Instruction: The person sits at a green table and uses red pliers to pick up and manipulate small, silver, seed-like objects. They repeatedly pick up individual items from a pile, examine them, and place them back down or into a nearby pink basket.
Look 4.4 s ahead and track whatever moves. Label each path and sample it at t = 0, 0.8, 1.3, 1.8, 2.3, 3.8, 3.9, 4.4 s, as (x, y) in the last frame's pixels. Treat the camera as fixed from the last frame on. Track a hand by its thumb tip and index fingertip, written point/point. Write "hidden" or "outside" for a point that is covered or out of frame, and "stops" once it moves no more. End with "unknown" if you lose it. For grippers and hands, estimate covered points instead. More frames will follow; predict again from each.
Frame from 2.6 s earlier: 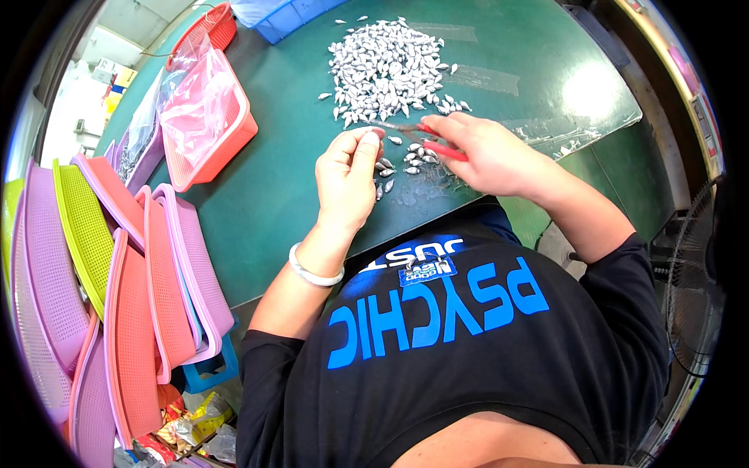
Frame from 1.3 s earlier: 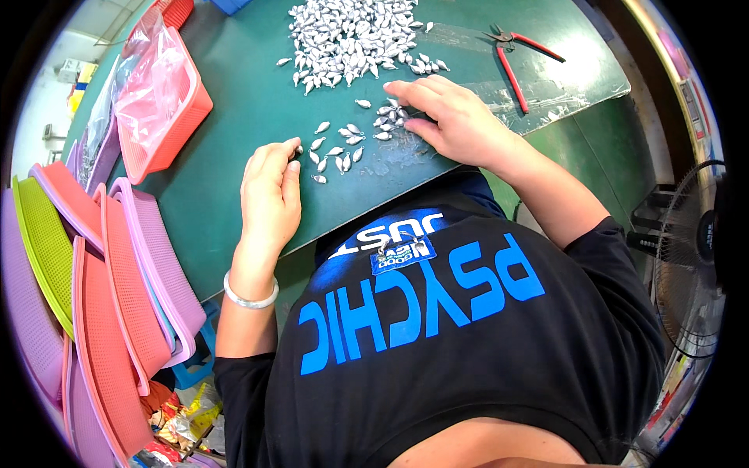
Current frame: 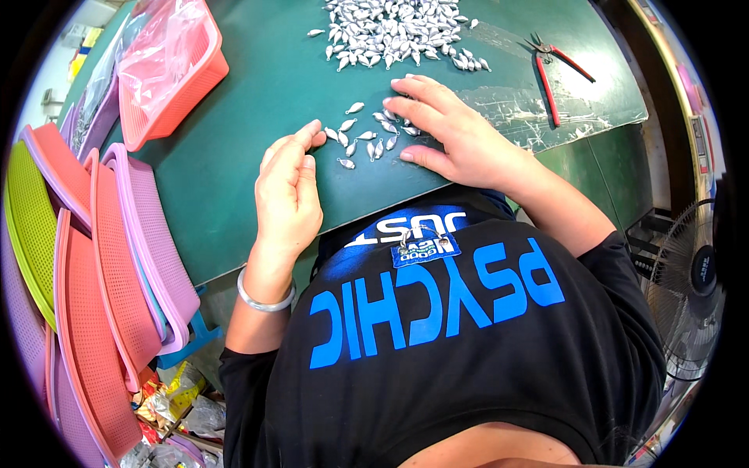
handful of silver sinkers: (373, 132) (366, 133) (357, 135) (355, 135) (361, 140) (364, 147) (363, 147) (371, 144)
left hand: (305, 158)/(316, 125) (306, 157)/(317, 127) (296, 181)/(298, 151) (332, 225)/(354, 214) (344, 184)/(387, 184) (350, 188)/(385, 180) (349, 188)/(386, 180) (349, 184)/(407, 180)
right hand: (408, 151)/(392, 107) (405, 153)/(382, 110) (368, 164)/(339, 112) (351, 155)/(325, 119) (360, 159)/(340, 144) (358, 161)/(343, 152) (358, 164)/(341, 153) (379, 110)/(355, 101)

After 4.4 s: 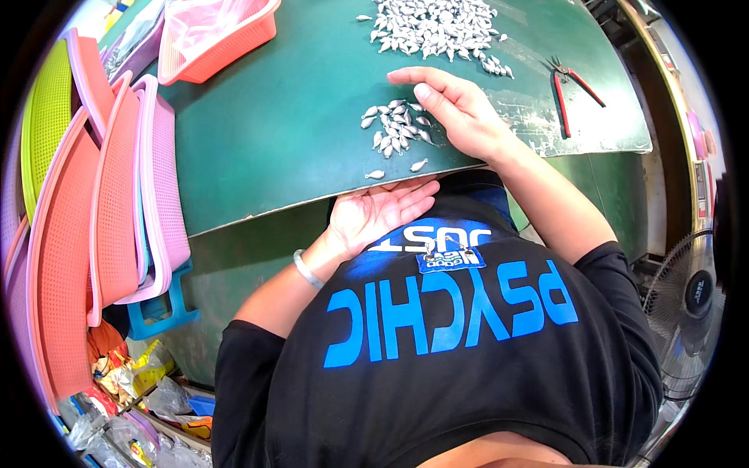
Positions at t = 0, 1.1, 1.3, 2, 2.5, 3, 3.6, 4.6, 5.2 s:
handful of silver sinkers: (396, 128) (377, 182) (368, 198) (382, 205) (312, 211) (207, 18) hidden (256, 42) (256, 42)
left hand: (368, 161)/(423, 168) (359, 157)/(411, 159) (358, 164)/(397, 162) (363, 168)/(401, 166) (301, 172)/(320, 192) outside (244, 11)/(240, 21) (360, 52)/(373, 31) (378, 84)/(403, 72)
right hand: (414, 88)/(391, 80) (353, 157)/(334, 139) (363, 193)/(347, 177) (383, 189)/(362, 199) (385, 191)/(366, 176) outside outside/(340, 467) (475, 63)/(467, 28) (452, 90)/(436, 77)

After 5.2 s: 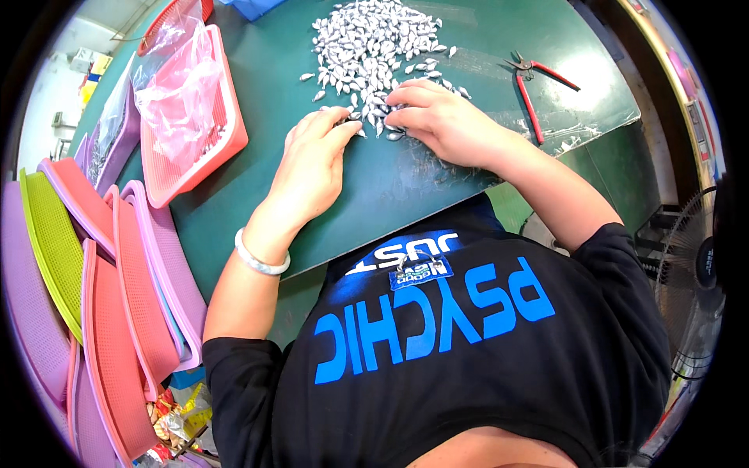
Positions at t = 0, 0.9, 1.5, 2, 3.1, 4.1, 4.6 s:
left hand: (336, 144)/(357, 125) (351, 146)/(357, 130) (369, 132)/(376, 124) (347, 117)/(349, 104) (307, 134)/(312, 123) (301, 160)/(308, 143) (328, 168)/(325, 150)
right hand: (410, 129)/(391, 119) (418, 145)/(402, 126) (394, 138)/(379, 113) (390, 79)/(390, 80) (384, 115)/(370, 107) (381, 147)/(367, 141) (383, 155)/(365, 148)

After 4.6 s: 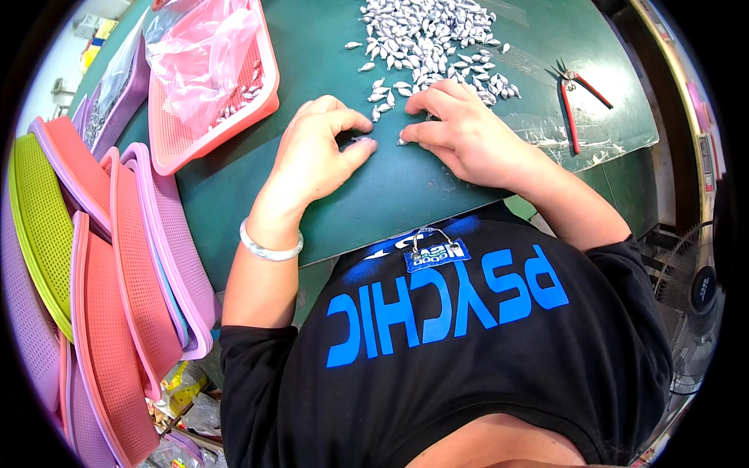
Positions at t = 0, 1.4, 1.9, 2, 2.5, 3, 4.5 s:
silver teardrop sinker: (362, 139) (402, 124) (399, 123) (391, 118) (358, 148) (358, 148) (406, 159)
silver teardrop sinker: (401, 142) (394, 163) stops
left hand: (366, 146)/(364, 127) (398, 134)/(400, 119) (396, 130)/(394, 124) (388, 127)/(384, 123) (345, 156)/(351, 138) (343, 158)/(353, 141) (413, 174)/(415, 146)
right hand: (428, 140)/(411, 130) (416, 124)/(411, 120) (411, 121)/(409, 122) (416, 113)/(410, 110) (429, 151)/(411, 139) (445, 144)/(431, 133) (471, 168)/(453, 156)

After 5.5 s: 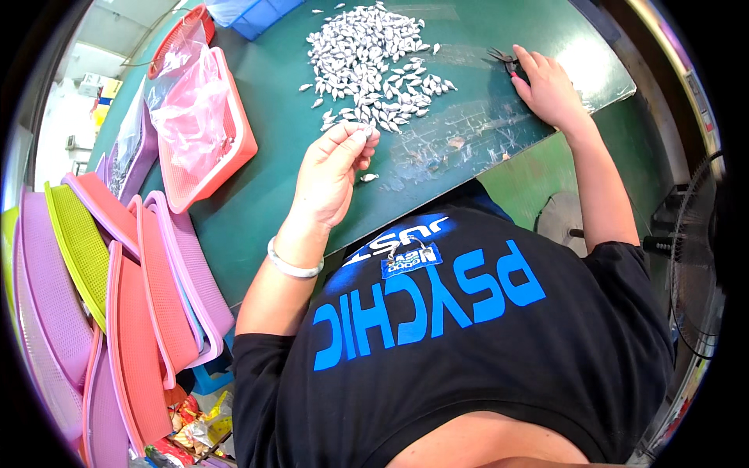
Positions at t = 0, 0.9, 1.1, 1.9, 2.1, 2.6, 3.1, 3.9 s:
red-handled pliers: (518, 67) (415, 136) (414, 137) (418, 145) (416, 147) (413, 142) (421, 124) (415, 166)
silver teardrop sinker: (365, 130) (353, 122) (356, 124) (361, 131) (359, 132) (354, 134) (353, 175) (353, 175)
left hand: (358, 132)/(371, 131) (348, 126)/(363, 122) (350, 127)/(364, 125) (363, 134)/(370, 137) (362, 134)/(362, 139) (349, 136)/(364, 132) (356, 139)/(370, 136) (353, 147)/(369, 126)
right hand: (515, 77)/(515, 47) (414, 159)/(411, 141) (411, 157)/(420, 149) (418, 158)/(409, 140) (414, 157)/(408, 136) (413, 154)/(405, 133) (420, 146)/(412, 116) (439, 171)/(410, 147)

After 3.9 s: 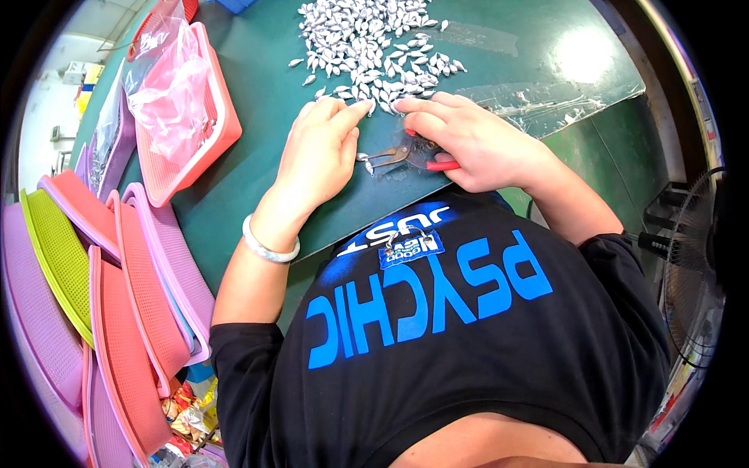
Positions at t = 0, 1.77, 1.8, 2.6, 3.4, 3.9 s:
red-handled pliers: (419, 153) (434, 152) (434, 148) (447, 147) (430, 159) (423, 169)
left hand: (349, 129)/(367, 106) (374, 104)/(378, 94) (373, 104)/(377, 94) outside (330, 112)/(341, 103) (351, 142)/(357, 128)
right hand: (443, 158)/(413, 131) (457, 157)/(426, 126) (458, 156)/(428, 125) (466, 154)/(437, 121) (458, 162)/(425, 133) (451, 171)/(414, 144)

